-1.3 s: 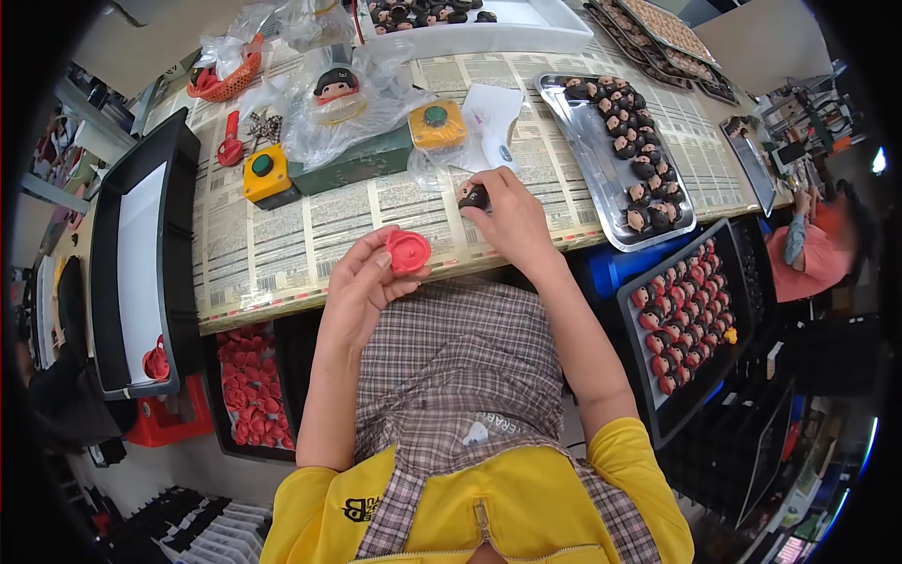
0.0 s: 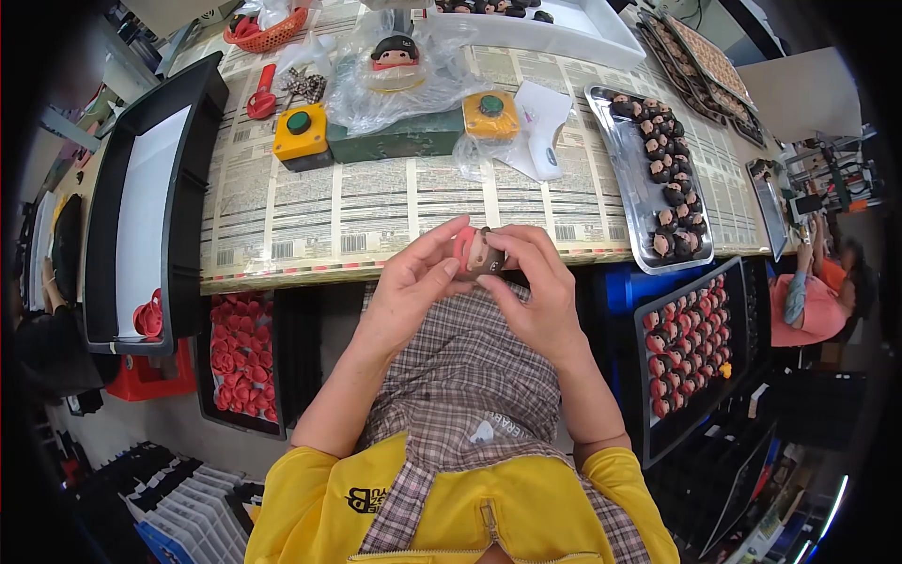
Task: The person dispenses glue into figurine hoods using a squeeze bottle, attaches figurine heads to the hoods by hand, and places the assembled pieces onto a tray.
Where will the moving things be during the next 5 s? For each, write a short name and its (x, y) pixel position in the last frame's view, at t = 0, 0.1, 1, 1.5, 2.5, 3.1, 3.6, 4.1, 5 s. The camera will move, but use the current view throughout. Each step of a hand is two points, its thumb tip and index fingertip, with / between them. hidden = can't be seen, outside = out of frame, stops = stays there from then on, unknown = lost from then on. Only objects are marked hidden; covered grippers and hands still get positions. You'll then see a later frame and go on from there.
red figurine hood: (464, 250) (464, 250) (468, 243) (441, 244) (343, 86) (403, 64) (412, 66) (412, 66) hidden
black-haired figurine head: (485, 252) (485, 252) (488, 244) (450, 239) (344, 67) (401, 50) (415, 50) (415, 50) hidden
figurine head with red hood: (395, 54) (395, 54) (395, 54) (395, 54) (459, 88) (513, 185) (533, 201) (560, 226) (563, 230)
left hand: (455, 261)/(463, 219) (457, 263)/(465, 219) (472, 258)/(468, 215) (435, 240)/(452, 210) (348, 85)/(340, 45) (394, 59)/(390, 32) (408, 84)/(423, 38) (492, 152)/(519, 114) (536, 255)/(553, 202)
right hand: (485, 282)/(493, 237) (486, 282)/(494, 238) (472, 276)/(502, 220) (446, 268)/(453, 215) (441, 108)/(482, 59) (493, 198)/(527, 165) (508, 214)/(560, 168) (528, 241)/(593, 187) (583, 230)/(571, 206)

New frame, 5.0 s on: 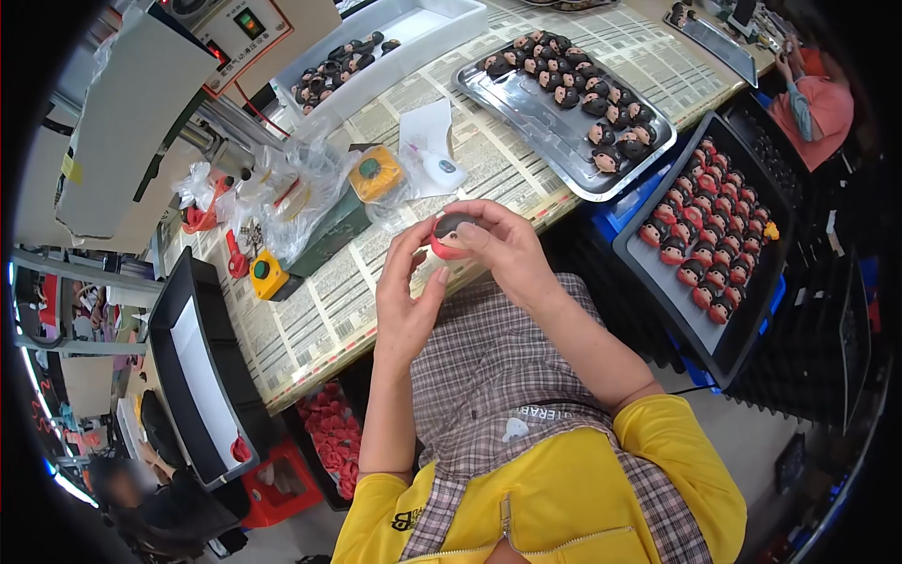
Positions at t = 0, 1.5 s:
figurine head with red hood: (452, 235) (458, 260)
left hand: (444, 269)/(428, 222) (440, 273)/(439, 237)
right hand: (460, 227)/(447, 212) (469, 275)/(466, 235)

